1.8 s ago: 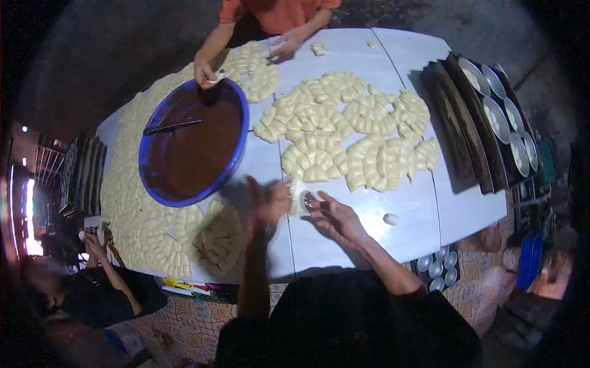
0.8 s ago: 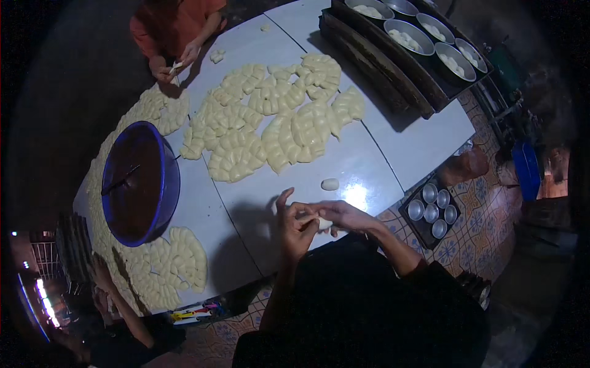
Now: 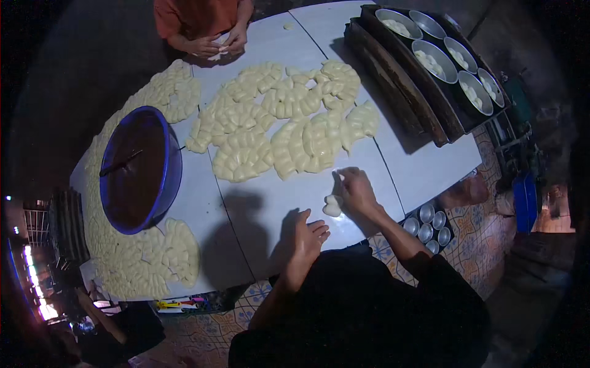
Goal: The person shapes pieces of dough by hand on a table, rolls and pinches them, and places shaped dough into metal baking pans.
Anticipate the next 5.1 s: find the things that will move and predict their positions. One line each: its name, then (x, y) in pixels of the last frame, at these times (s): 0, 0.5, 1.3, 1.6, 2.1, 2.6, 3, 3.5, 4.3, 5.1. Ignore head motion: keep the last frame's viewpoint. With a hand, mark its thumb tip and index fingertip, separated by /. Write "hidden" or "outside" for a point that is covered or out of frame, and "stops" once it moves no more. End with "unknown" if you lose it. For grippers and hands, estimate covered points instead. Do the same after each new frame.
small filled dough roll: hidden (319, 226) (204, 182) (165, 181) (251, 200) (300, 231) (332, 221) (332, 211) stops
small filled dough roll: hidden hidden hidden hidden hidden hidden hidden hidden (352, 208) (290, 221)
left hand: (305, 211)/(312, 213) (274, 229)/(282, 220) (162, 206)/(197, 174) (143, 154)/(164, 169) (239, 211)/(242, 198) (289, 220)/(292, 221) (314, 224)/(315, 216) (303, 209)/(301, 202) (351, 222)/(343, 185) (277, 229)/(271, 209)
right hand: (338, 182)/(339, 173) (325, 231)/(327, 226) (255, 224)/(244, 178) (255, 211)/(245, 181) (265, 208)/(258, 193) (302, 226)/(295, 218) (333, 222)/(323, 206) (351, 155)/(344, 141) (350, 207)/(350, 196) (287, 221)/(281, 207)

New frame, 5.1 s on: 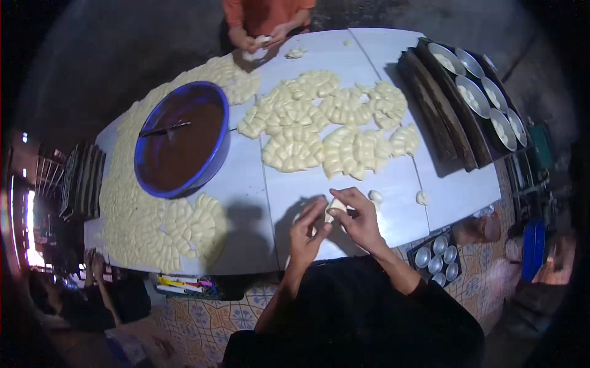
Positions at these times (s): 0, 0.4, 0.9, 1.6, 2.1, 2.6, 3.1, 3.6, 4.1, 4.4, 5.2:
small filled dough roll: (335, 211) (309, 210) (202, 153) (302, 189) (345, 194) (381, 199) (387, 201) stops
small filled dough roll: (422, 198) (422, 198) (422, 198) (422, 198) (422, 198) (422, 198) (422, 198) (382, 201) (321, 205) (295, 179) (292, 192)
left hand: (322, 216)/(318, 197) (287, 207)/(305, 196) (195, 127)/(210, 148) (299, 200)/(295, 188) (334, 214)/(336, 212) (352, 219)/(350, 203) (340, 211)/(338, 206) (337, 218)/(340, 212) (311, 209)/(315, 208) (219, 194)/(273, 167) (272, 191)/(287, 185)
right hand: (332, 210)/(330, 197) (300, 215)/(291, 193) (311, 187)/(302, 170) (314, 203)/(309, 186) (343, 221)/(338, 212) (380, 207)/(377, 196) (387, 210)/(392, 198) (407, 199)/(408, 194) (315, 207)/(308, 194) (303, 220)/(300, 167) (306, 196)/(301, 191)

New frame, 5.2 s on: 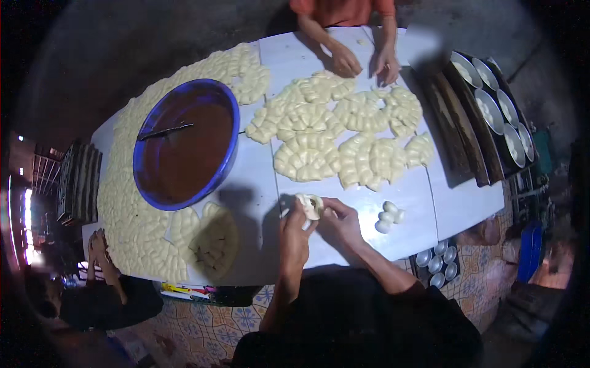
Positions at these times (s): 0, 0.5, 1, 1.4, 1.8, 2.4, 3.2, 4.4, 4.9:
small filled dough roll: (311, 206) (357, 246) (396, 238) (394, 230) (394, 230) (394, 230) (394, 230) (394, 230) hidden
small filled dough roll: hidden hidden hidden hidden (386, 191) (384, 243) (208, 150) (337, 238) (367, 229)
left hand: (290, 206)/(304, 198) (349, 237)/(348, 237) (366, 251)/(363, 231) (353, 232)/(355, 233) (342, 221)/(343, 216) (369, 241)/(379, 225) (197, 138)/(219, 153) (338, 236)/(338, 235) (353, 236)/(349, 224)
right hand: (324, 210)/(318, 203) (356, 246)/(355, 238) (390, 243)/(393, 231) (403, 225)/(405, 213) (385, 201)/(389, 198) (391, 244)/(399, 242) (322, 233)/(324, 183) (345, 242)/(344, 232) (367, 235)/(357, 214)

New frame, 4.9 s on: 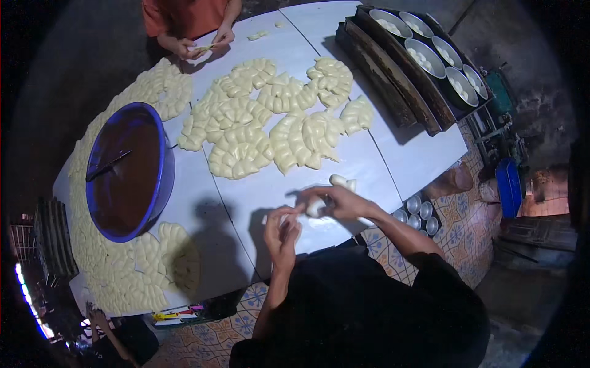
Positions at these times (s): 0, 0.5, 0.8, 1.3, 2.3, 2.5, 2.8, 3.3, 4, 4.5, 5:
bunch of dough rolls: hidden (338, 188) (355, 174) (426, 168) (423, 247) (425, 237) (420, 233) (421, 236) (472, 266) (513, 205) (492, 88)
dark baking tray with six round pans: (417, 217) (417, 217) (417, 217) (417, 217) (417, 217) (417, 217) (417, 217) (415, 219) (459, 231) (482, 165) (449, 69)
left hand: (300, 220)/(292, 209) (322, 183)/(317, 174) (310, 163)/(315, 154) (365, 157)/(362, 154) (388, 226)/(384, 229) (386, 213)/(383, 216) (381, 206)/(376, 203) (392, 200)/(387, 204) (415, 226)/(408, 217) (446, 186)/(439, 194) (439, 85)/(433, 89)
right hand: (317, 214)/(301, 195) (335, 212)/(329, 184) (346, 176)/(343, 163) (410, 174)/(399, 155) (419, 245)/(420, 246) (422, 237)/(424, 237) (415, 234)/(422, 234) (422, 245)/(422, 248) (464, 280)/(465, 284) (510, 195)/(513, 196) (486, 68)/(487, 64)

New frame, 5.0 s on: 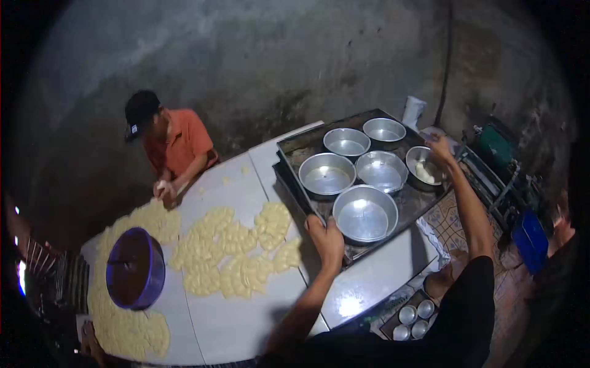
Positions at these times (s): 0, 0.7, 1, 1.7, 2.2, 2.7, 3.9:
bunch of dough rolls: (425, 172) (401, 163) stops
dark baking tray with six round pans: (369, 179) (349, 172) stops
small clump of dough pieces: (288, 255) (288, 255) (285, 256) (260, 332) (249, 328) (242, 331) (253, 329)
torn strip of dough: hidden hidden hidden hidden (319, 284) (303, 289) (296, 288)
left hand: (331, 217)/(325, 224) (250, 324)/(252, 321) (254, 323)/(255, 321) (272, 332)/(271, 325) (250, 326)/(248, 319) (241, 324)/(241, 316) (233, 319)/(237, 319)
right hand: (430, 142)/(433, 135) (292, 252)/(291, 245) (295, 242)/(296, 241) (271, 309)/(274, 301) (318, 288)/(324, 278) (299, 297)/(304, 287) (292, 298)/(292, 288)

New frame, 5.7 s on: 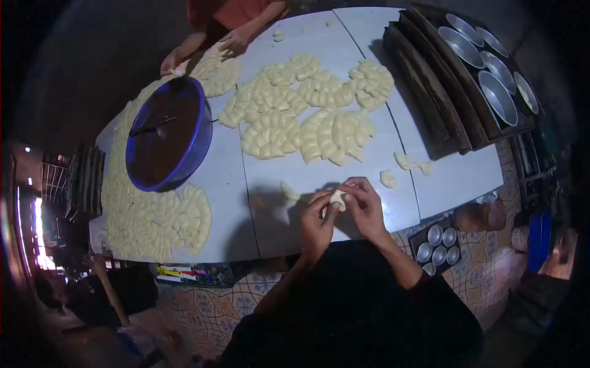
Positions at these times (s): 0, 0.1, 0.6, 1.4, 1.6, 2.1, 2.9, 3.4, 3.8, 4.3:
small filled dough roll: (338, 199) (333, 197) (291, 203) (232, 173) (275, 195) (325, 212) (365, 190) stops
small dough piece: (388, 179) (388, 179) (388, 179) (388, 179) (388, 179) (388, 179) (343, 188) (311, 193) (292, 165) hidden
left hand: (339, 205)/(339, 192) (327, 201)/(327, 191) (248, 210)/(278, 192) (202, 165)/(230, 163) (250, 188)/(267, 183) (318, 211)/(321, 207) (315, 203)/(317, 200) (309, 195)/(308, 189) (217, 190)/(271, 153) (183, 127)/(186, 139)
right hand: (343, 197)/(339, 185) (334, 199)/(330, 188) (277, 222)/(269, 189) (278, 188)/(274, 181) (286, 194)/(282, 192) (326, 212)/(321, 202) (384, 186)/(381, 170) (311, 189)/(307, 177) (301, 196)/(289, 151) (293, 190)/(295, 155)

